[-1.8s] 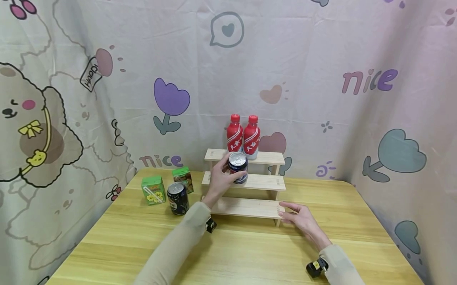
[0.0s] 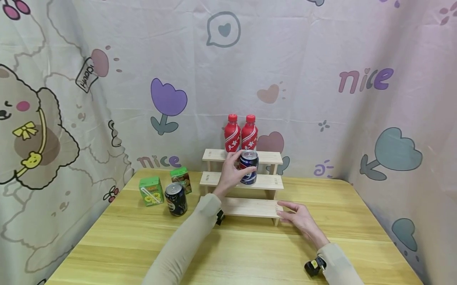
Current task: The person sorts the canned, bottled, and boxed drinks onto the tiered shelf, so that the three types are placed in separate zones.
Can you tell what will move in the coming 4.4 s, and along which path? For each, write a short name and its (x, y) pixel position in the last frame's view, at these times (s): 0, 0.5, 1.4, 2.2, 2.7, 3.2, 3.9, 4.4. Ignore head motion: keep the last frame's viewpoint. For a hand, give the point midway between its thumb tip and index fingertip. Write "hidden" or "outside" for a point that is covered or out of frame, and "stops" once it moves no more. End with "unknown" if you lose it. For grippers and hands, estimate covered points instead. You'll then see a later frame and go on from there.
left hand: (246, 159) (246, 159) (246, 159) (237, 157) (224, 160) (210, 164) (188, 168) (177, 174)

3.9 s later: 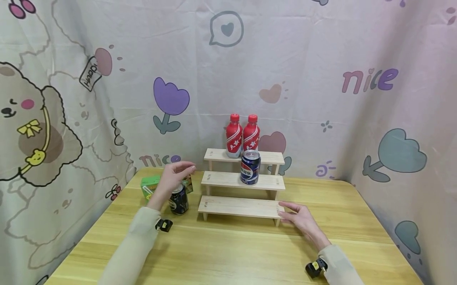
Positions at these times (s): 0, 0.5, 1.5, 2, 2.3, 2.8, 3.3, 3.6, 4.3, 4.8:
blue Pepsi can: (179, 199) (179, 199) (179, 199) (177, 198) (178, 198) (178, 197) (178, 190) (179, 186) (186, 177) (192, 174)
left hand: (190, 167) (178, 173) (170, 186) (172, 191) (172, 192) (172, 190) (172, 182) (173, 178) (180, 169) (187, 166)

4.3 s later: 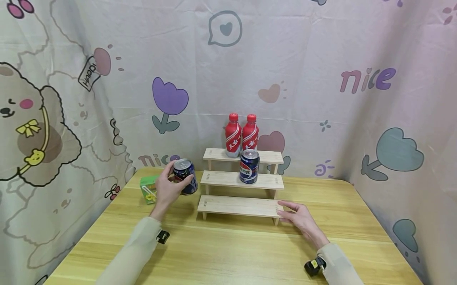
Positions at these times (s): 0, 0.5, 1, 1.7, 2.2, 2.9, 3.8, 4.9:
blue Pepsi can: (185, 177) (191, 173) (201, 170) (213, 168) (222, 167) (228, 166) stops
left hand: (179, 169) (187, 165) (196, 163) (208, 161) (217, 161) (225, 158) (227, 157) (220, 155)

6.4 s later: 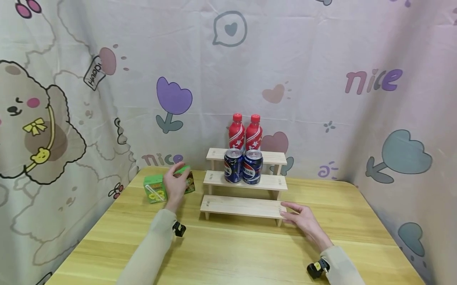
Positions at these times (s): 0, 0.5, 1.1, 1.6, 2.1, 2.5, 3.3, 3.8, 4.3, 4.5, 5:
green drink carton: (185, 180) (185, 180) (186, 180) (187, 181) (187, 182) (190, 183) (187, 185) (190, 187) (195, 188) (198, 189) (209, 190)
left hand: (181, 166) (178, 167) (178, 170) (178, 173) (180, 176) (182, 176) (180, 177) (183, 178) (189, 180) (191, 180) (201, 181)

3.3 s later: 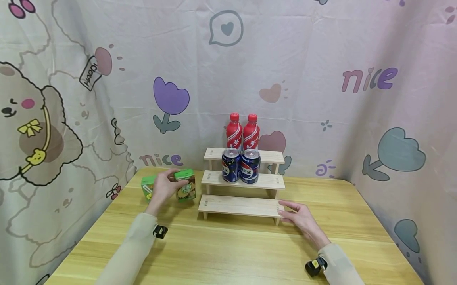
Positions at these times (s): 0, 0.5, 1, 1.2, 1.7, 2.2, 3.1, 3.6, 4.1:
green drink carton: (185, 185) (188, 186) (193, 188) (195, 188) (206, 190) (218, 192) (240, 195) (245, 195) (249, 195)
left hand: (178, 177) (181, 178) (187, 180) (189, 180) (199, 181) (212, 185) (235, 188) (241, 188) (245, 187)

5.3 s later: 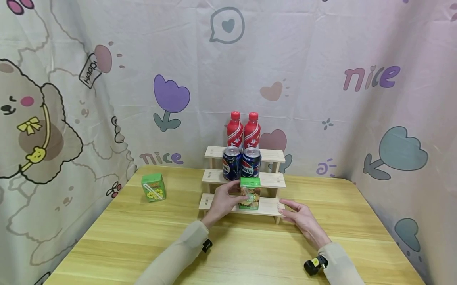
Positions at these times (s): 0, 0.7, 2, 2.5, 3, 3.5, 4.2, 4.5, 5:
left hand: (242, 190) (241, 190) (211, 184) (196, 183) (183, 184) (165, 184) (140, 179) (138, 179) (143, 179)

